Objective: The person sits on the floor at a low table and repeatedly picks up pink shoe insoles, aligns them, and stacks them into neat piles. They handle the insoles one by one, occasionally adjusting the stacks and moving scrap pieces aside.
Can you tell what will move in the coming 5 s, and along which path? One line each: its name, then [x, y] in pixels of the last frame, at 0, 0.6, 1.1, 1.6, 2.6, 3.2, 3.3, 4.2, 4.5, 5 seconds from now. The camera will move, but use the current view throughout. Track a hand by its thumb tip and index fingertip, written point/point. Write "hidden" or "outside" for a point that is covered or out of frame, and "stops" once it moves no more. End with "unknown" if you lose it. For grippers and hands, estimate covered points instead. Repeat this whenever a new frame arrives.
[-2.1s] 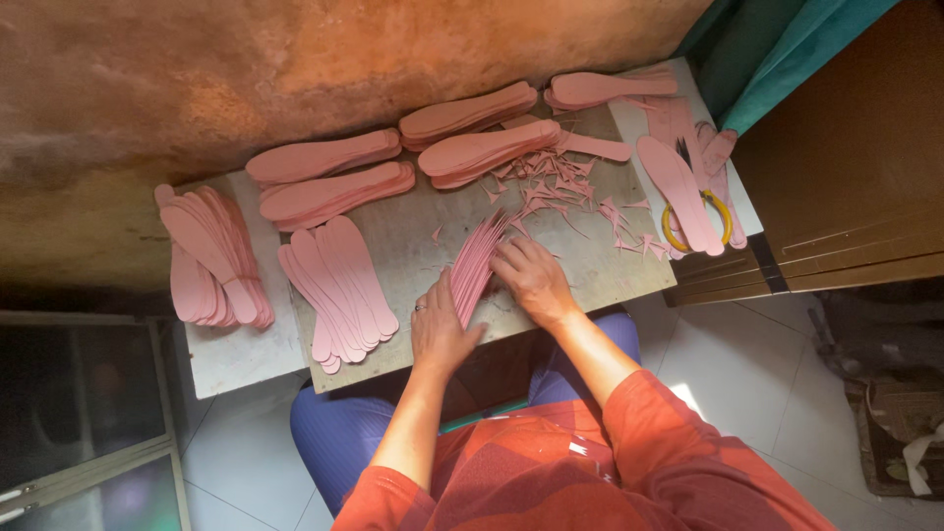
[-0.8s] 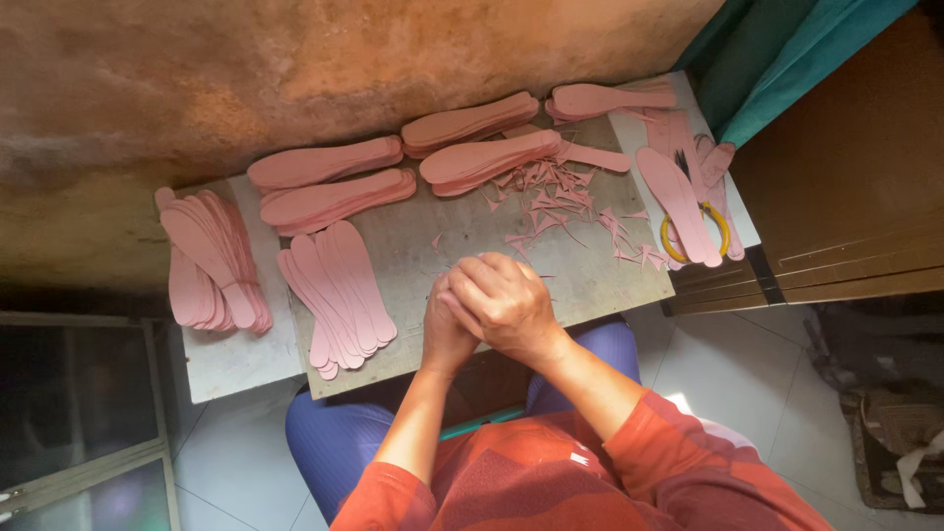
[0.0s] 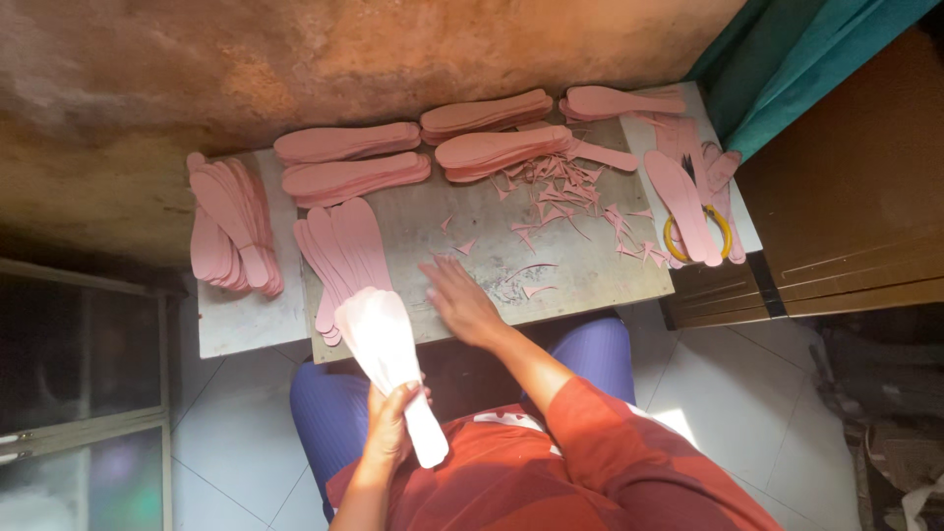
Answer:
bundle of pink insoles: [389, 361] [457, 334] [477, 313] [440, 326] [458, 340] [456, 333] [450, 334] [453, 330] [462, 322] [430, 328]
pink insole: hidden hidden [510, 307] [495, 317] [440, 251] stops
pink insole: hidden hidden hidden hidden [487, 361] [512, 265] [512, 265] [512, 265] hidden hidden
pink insole: hidden hidden hidden hidden hidden [453, 355] [465, 340] [419, 274] stops
pink insole: hidden hidden hidden hidden hidden hidden hidden [524, 289] [524, 261] [524, 261]
left hand: [413, 384]/[406, 366] [474, 359]/[467, 334] [490, 329]/[489, 293] [457, 343]/[449, 314] [475, 360]/[468, 323] [482, 354]/[473, 319] [470, 352]/[464, 319] [462, 345]/[470, 326] [478, 335]/[481, 315] [443, 341]/[447, 320]
right hand: [420, 292]/[415, 256] [517, 304]/[526, 279] [505, 306]/[497, 306] [496, 297]/[494, 285] [505, 321]/[500, 311] [477, 331]/[484, 303] [486, 309]/[493, 290] [540, 256]/[547, 243] [516, 284]/[529, 253] [478, 284]/[483, 275]

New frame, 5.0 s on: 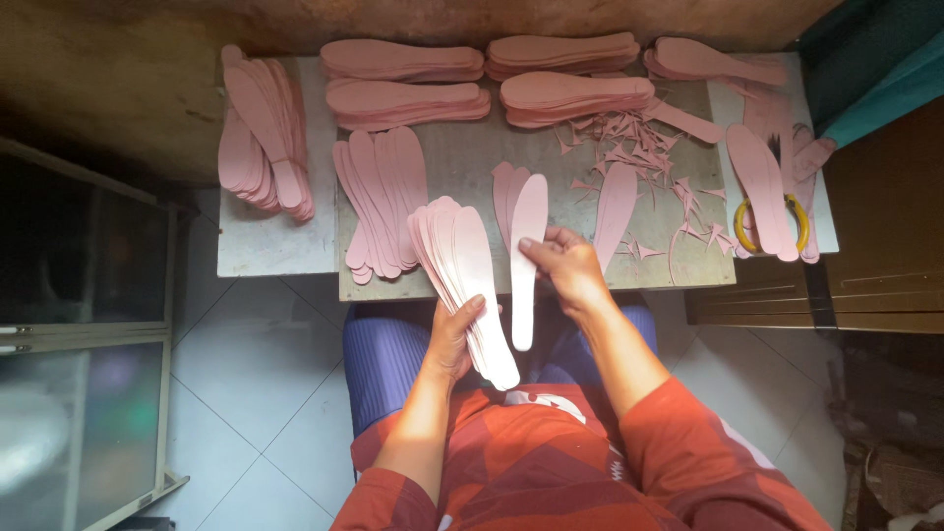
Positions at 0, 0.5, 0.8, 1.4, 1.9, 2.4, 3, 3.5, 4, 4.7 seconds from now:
bundle of pink insoles: [465, 283] [474, 289] [468, 287] [461, 286] [480, 291] [485, 297] [489, 294] [503, 299] [490, 299] [466, 283]
pink insole: [525, 260] [533, 210] hidden hidden hidden hidden hidden hidden hidden hidden
pink insole: hidden [504, 295] [531, 260] [545, 191] hidden hidden hidden hidden hidden hidden
pink insole: hidden hidden hidden [516, 255] [538, 213] stops
pink insole: hidden hidden hidden hidden [512, 303] [528, 323] [583, 281] [618, 216] [618, 216] hidden
pink insole: hidden hidden hidden hidden hidden hidden hidden hidden [557, 303] [613, 219]
left hand: [479, 299]/[483, 277] [493, 308]/[491, 279] [491, 305]/[489, 280] [467, 293]/[485, 285] [503, 309]/[499, 280] [506, 319]/[503, 287] [501, 300]/[508, 291] [514, 318]/[513, 291] [502, 319]/[507, 295] [490, 295]/[487, 278]
right hand: [524, 243]/[528, 235] [504, 283]/[514, 255] [532, 237]/[541, 222] [521, 223]/[526, 206] [508, 286]/[514, 261] [522, 308]/[525, 279] [583, 258]/[580, 248] [543, 303]/[545, 273] [561, 288]/[559, 278] [518, 309]/[515, 295]

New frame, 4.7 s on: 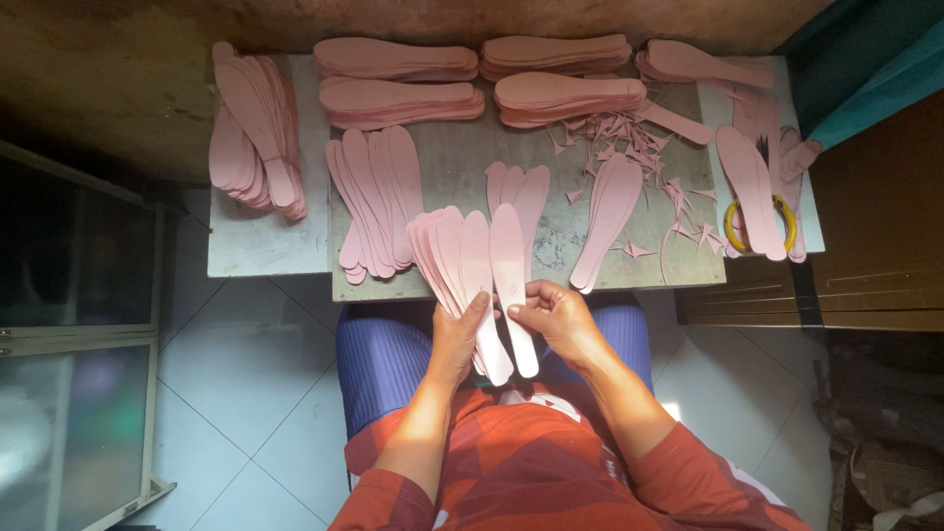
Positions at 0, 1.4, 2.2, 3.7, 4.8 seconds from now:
bundle of pink insoles: [460, 283] [464, 291] [475, 294] [480, 295] [469, 297]
pink insole: [512, 289] [512, 266] [526, 210] stops
pink insole: hidden hidden [523, 299] [623, 217] [623, 217]
right hand: [512, 309]/[509, 296] [519, 262]/[517, 258] [519, 283]/[517, 272] [630, 206]/[672, 184] [512, 278]/[509, 272]

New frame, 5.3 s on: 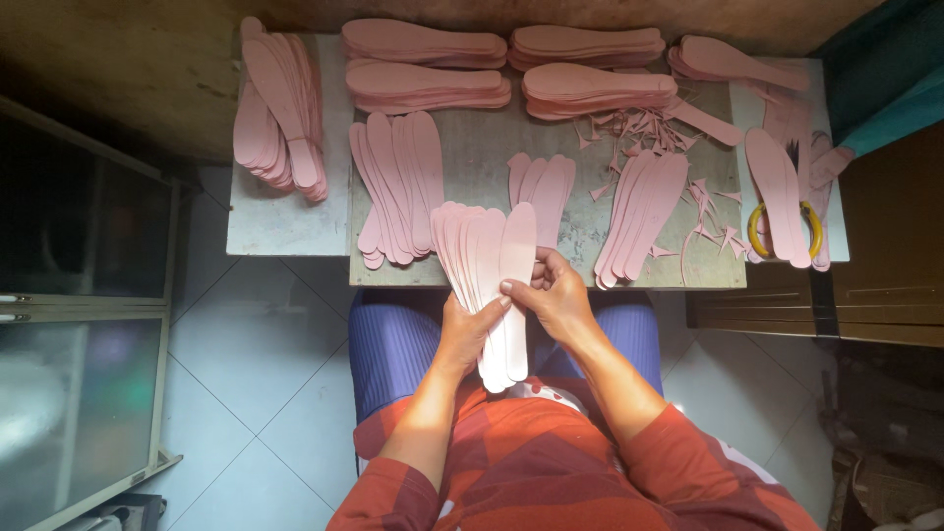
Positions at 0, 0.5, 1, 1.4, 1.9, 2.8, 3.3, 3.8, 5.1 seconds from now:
bundle of pink insoles: [475, 283] [476, 287] [480, 283] [483, 285] [482, 286] [492, 293] [495, 290] [476, 286] [495, 289]
pink insole: [516, 289] [527, 301] [574, 202] [574, 202] [574, 202] [574, 202] [574, 202] hidden hidden
pink insole: hidden hidden hidden [537, 291] [531, 301] [618, 250] [655, 215] stops
pink insole: hidden hidden hidden hidden hidden hidden [564, 295] [569, 248] [560, 210]
right hand: [507, 280]/[518, 249] [520, 289]/[516, 277] [524, 250]/[547, 213] [532, 280]/[526, 270] [523, 290]/[525, 282] [623, 233]/[616, 228] [535, 288]/[534, 281] [549, 243]/[549, 228] [573, 268]/[564, 265]

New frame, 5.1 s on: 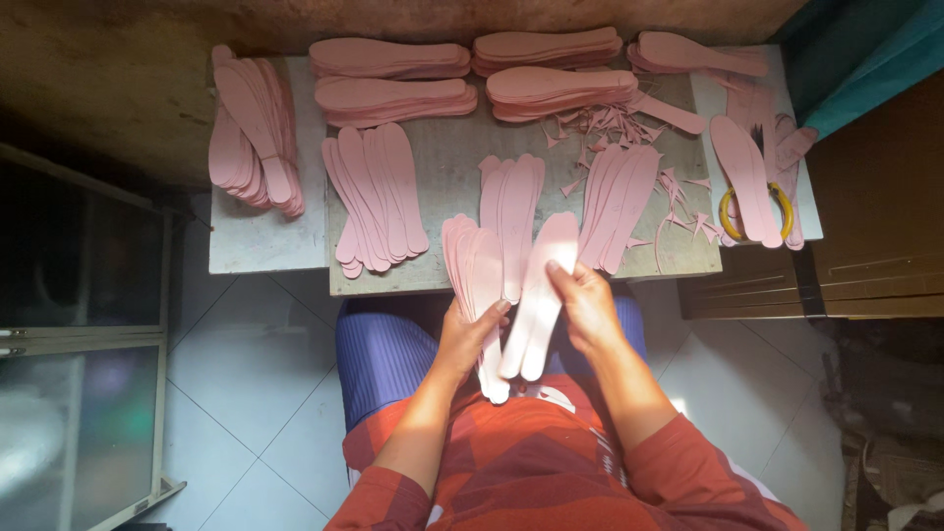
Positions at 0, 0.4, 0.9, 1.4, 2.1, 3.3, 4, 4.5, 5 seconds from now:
pink insole: [540, 295] [633, 208] [633, 208] [633, 208] [633, 208] [633, 208] [633, 208] [633, 208] hidden
pink insole: hidden hidden [525, 300] [509, 305] [500, 312] [517, 203] stops
pink insole: hidden hidden hidden hidden hidden [520, 307] [530, 314] [526, 316] [606, 240]
left hand: [502, 306]/[495, 290] [496, 312]/[504, 289] [484, 301]/[494, 285] [495, 302]/[497, 288] [493, 302]/[486, 287] [491, 303]/[492, 289] [503, 307]/[501, 291] [506, 308]/[494, 291] [473, 300]/[498, 294]
right hand: [551, 266]/[544, 264] [637, 188]/[690, 159] [532, 281]/[534, 275] [514, 289]/[511, 283] [508, 296]/[503, 291] [526, 289]/[529, 274] [532, 287]/[532, 278] [528, 293]/[519, 290] [615, 214]/[604, 209]

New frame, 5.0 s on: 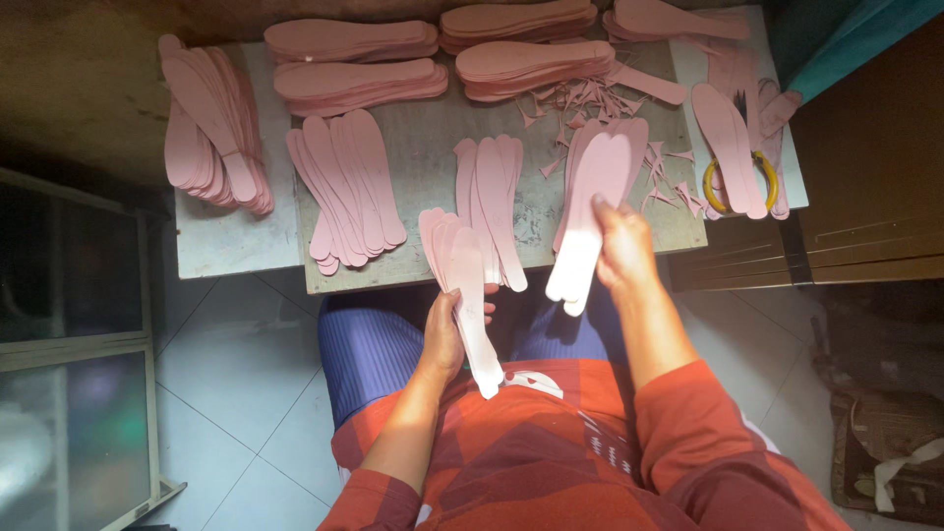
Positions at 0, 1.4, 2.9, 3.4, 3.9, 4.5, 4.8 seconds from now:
bundle of pink insoles: [462, 289] [442, 283] [423, 273] [454, 282] [446, 277] [456, 276] [463, 285]
pink insole: [588, 221] [612, 185] stops
pink insole: hidden [482, 301] [507, 190] stops
pink insole: hidden hidden [462, 296] [516, 277] [491, 291] [506, 292] [511, 287]
left hand: [457, 289]/[482, 282] [471, 284]/[469, 275] [453, 278]/[447, 270] [465, 284]/[472, 273] [471, 282]/[470, 271] [475, 287]/[482, 277] [481, 288]/[483, 282]
right hand: [596, 193]/[586, 188] [494, 279]/[493, 272] [467, 278]/[478, 237] [513, 263]/[511, 251] [488, 294]/[489, 283] [504, 285]/[502, 271] [512, 283]/[510, 269]

